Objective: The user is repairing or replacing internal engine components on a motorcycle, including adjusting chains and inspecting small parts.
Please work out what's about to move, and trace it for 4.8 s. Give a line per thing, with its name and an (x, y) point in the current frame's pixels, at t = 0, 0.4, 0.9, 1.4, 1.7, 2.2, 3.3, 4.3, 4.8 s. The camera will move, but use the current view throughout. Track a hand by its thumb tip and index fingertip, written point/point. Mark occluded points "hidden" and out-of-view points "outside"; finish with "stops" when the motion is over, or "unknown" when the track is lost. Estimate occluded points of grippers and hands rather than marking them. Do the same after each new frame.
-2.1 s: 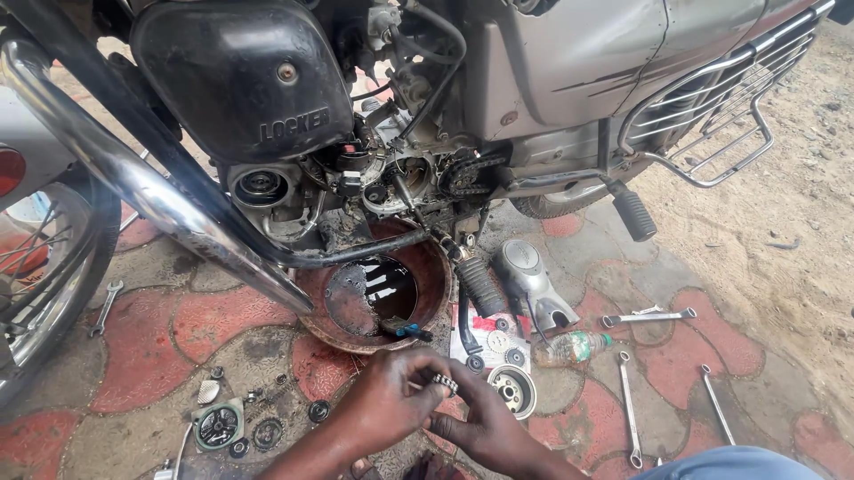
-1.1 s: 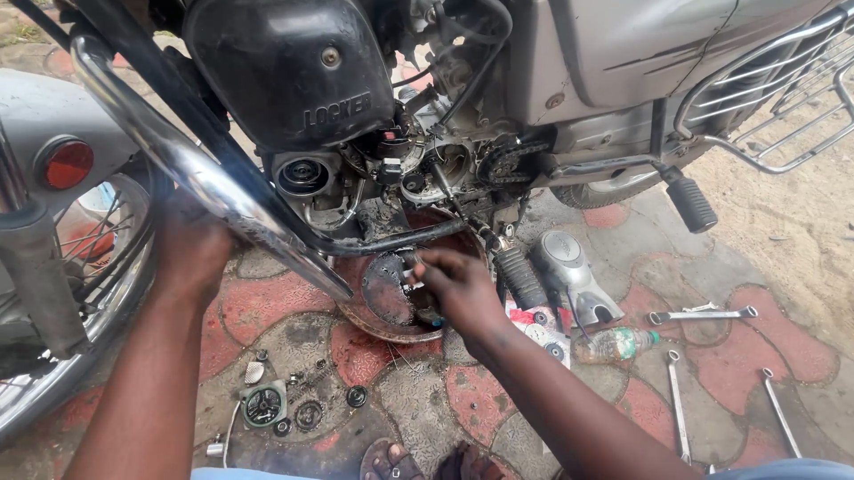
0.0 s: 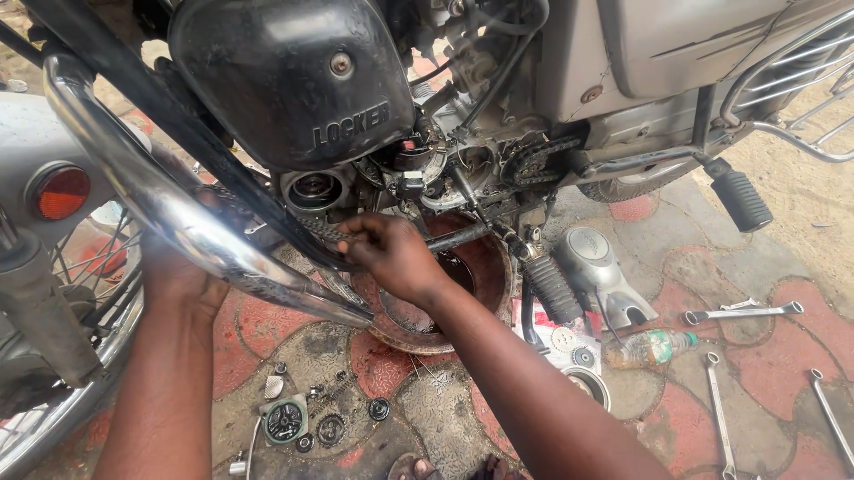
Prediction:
metal timing chain: (320, 228) (338, 202) (322, 204) (347, 200) (351, 194) (346, 214) (328, 214) (346, 209) (343, 209)
left hand: (221, 199)/(205, 190) (198, 194)/(188, 170) (297, 254)/(292, 237) (314, 251)/(299, 213) (309, 218)/(291, 207) (313, 224)/(301, 208) (320, 236)/(317, 213) (268, 263)/(267, 238) (275, 204)/(262, 181)
right hand: (339, 251)/(343, 235) (369, 206)/(372, 197) (362, 210)/(346, 192) (381, 208)/(373, 183) (380, 206)/(376, 187) (368, 232)/(367, 211) (356, 230)/(353, 215) (376, 202)/(385, 192) (381, 217)/(383, 205)

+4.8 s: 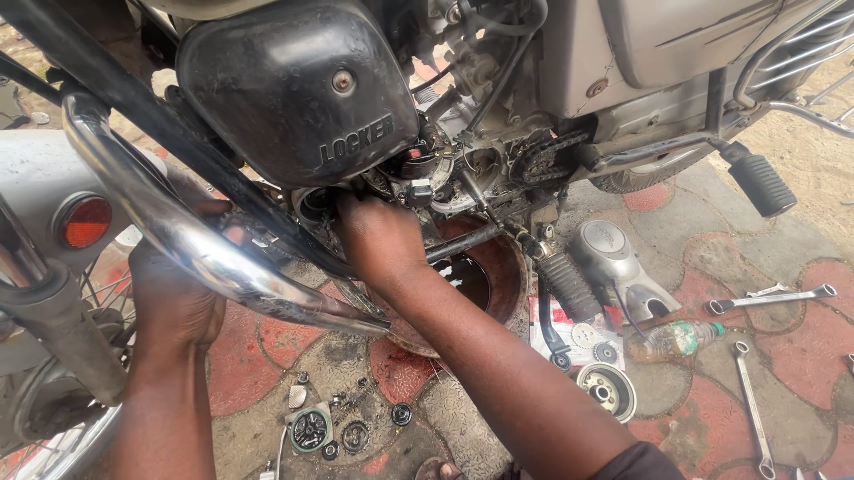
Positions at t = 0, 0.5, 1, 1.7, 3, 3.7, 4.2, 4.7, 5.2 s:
metal timing chain: (304, 224) (304, 209) (308, 212) (301, 215) (293, 228) (292, 222) (289, 221) (293, 217) (291, 207)
left hand: (230, 230)/(213, 209) (206, 212)/(183, 196) (219, 197)/(188, 169) (208, 207)/(210, 198) (235, 231)/(220, 214) (225, 218)/(208, 203) (233, 221)/(219, 188) (225, 215)/(233, 190) (212, 210)/(219, 191)
right hand: (347, 226)/(348, 214) (324, 252)/(312, 216) (327, 255)/(317, 230) (336, 221)/(334, 205) (327, 227)/(311, 204) (317, 239)/(325, 218) (313, 240)/(310, 216) (323, 225)/(321, 199) (340, 222)/(335, 220)

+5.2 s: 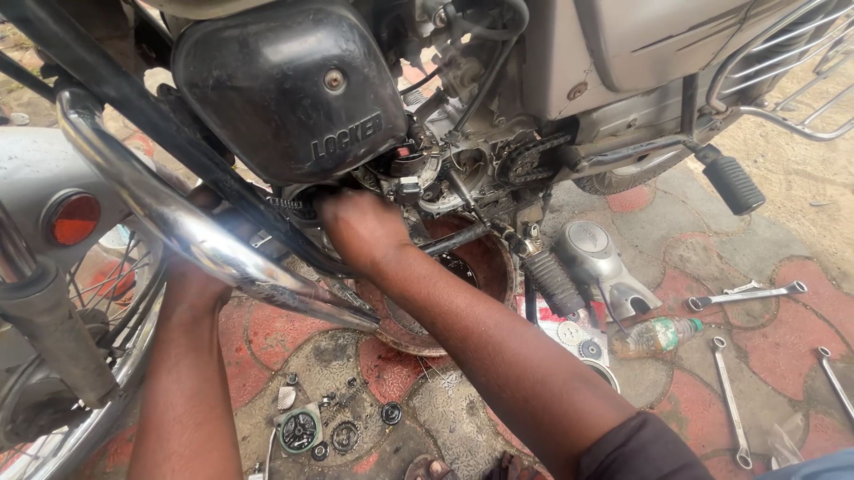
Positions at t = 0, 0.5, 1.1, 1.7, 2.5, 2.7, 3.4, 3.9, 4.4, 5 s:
metal timing chain: (292, 204) (272, 221) (294, 209) (270, 215) (275, 220) (278, 225) (268, 226) (267, 230) (269, 222) (273, 220)
left hand: (213, 205)/(220, 186) (253, 209)/(250, 192) (251, 213)/(241, 201) (261, 232)/(252, 224) (261, 233)/(243, 226) (252, 241)/(237, 224) (262, 243)/(249, 229) (289, 239)/(245, 217) (278, 230)/(237, 220) (286, 222)/(234, 212)
right hand: (341, 220)/(335, 217) (308, 231)/(290, 206) (316, 224)/(323, 219) (313, 249)/(313, 228) (321, 262)/(309, 234) (306, 265)/(300, 229) (287, 230)/(287, 213) (287, 230)/(284, 212) (290, 230)/(280, 205) (291, 228)/(295, 213)

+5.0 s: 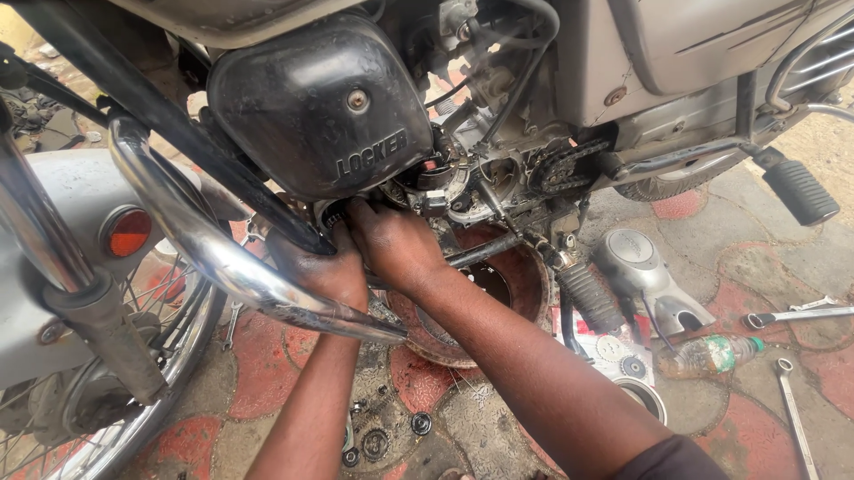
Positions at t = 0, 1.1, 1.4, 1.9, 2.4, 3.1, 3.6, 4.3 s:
metal timing chain: (332, 220) (333, 214) (331, 219) (331, 212) (332, 210) (329, 209) (327, 204) (333, 202)
left hand: (344, 222)/(299, 211) (319, 213)/(291, 208) (315, 217)/(285, 212) (315, 212)/(283, 211) (315, 212)/(284, 211) (311, 214)/(278, 206) (310, 207)/(281, 201) (317, 203)/(285, 193)
right hand: (349, 228)/(353, 214) (372, 256)/(364, 231) (396, 273)/(391, 241) (452, 252)/(470, 204) (459, 249)/(467, 200) (445, 242)/(443, 194) (444, 226)/(450, 188) (443, 199)/(445, 183)

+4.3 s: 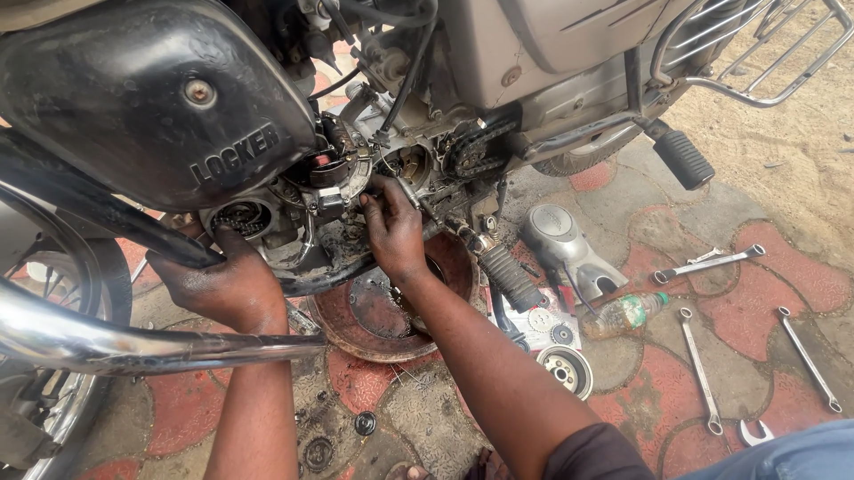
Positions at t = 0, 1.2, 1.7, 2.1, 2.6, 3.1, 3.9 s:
metal timing chain: (240, 223) (240, 225) (244, 223) (246, 218) (263, 215) stops
left hand: (221, 227)/(178, 224) (226, 228)/(188, 221) (224, 228)/(180, 220) (225, 222)/(177, 225) (236, 215)/(219, 213) (230, 222)/(220, 236) (231, 219)/(225, 234)
right hand: (364, 199)/(364, 181) (369, 197)/(372, 196) (389, 196)/(390, 205) (398, 210)/(403, 196) (391, 205)/(395, 193) (389, 182)/(392, 174) (384, 193)/(390, 170)

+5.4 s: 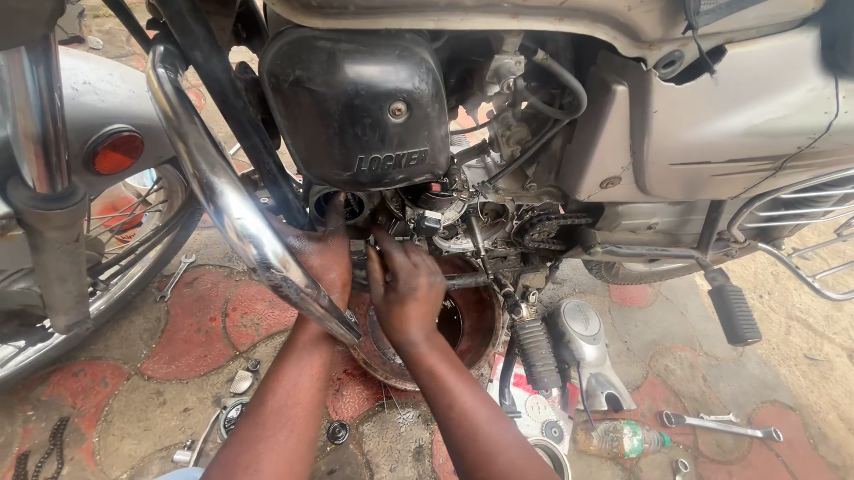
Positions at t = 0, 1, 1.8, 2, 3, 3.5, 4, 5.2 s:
metal timing chain: (347, 208) (334, 200) (348, 202) (347, 207) (356, 196) (370, 201) (380, 204) (376, 198)
left hand: (341, 197)/(253, 194) (337, 217)/(301, 189) (312, 232)/(301, 199) (305, 236)/(293, 208) (310, 258)/(301, 244) (328, 243)/(316, 235) (372, 223)/(351, 221) (356, 199)/(326, 172)
right hand: (376, 251)/(386, 251) (349, 204)/(354, 199) (358, 215)/(362, 191) (359, 214)/(363, 194) (432, 243)/(438, 245) (491, 235)/(500, 230) (499, 233)/(511, 226) (496, 232)/(508, 224)

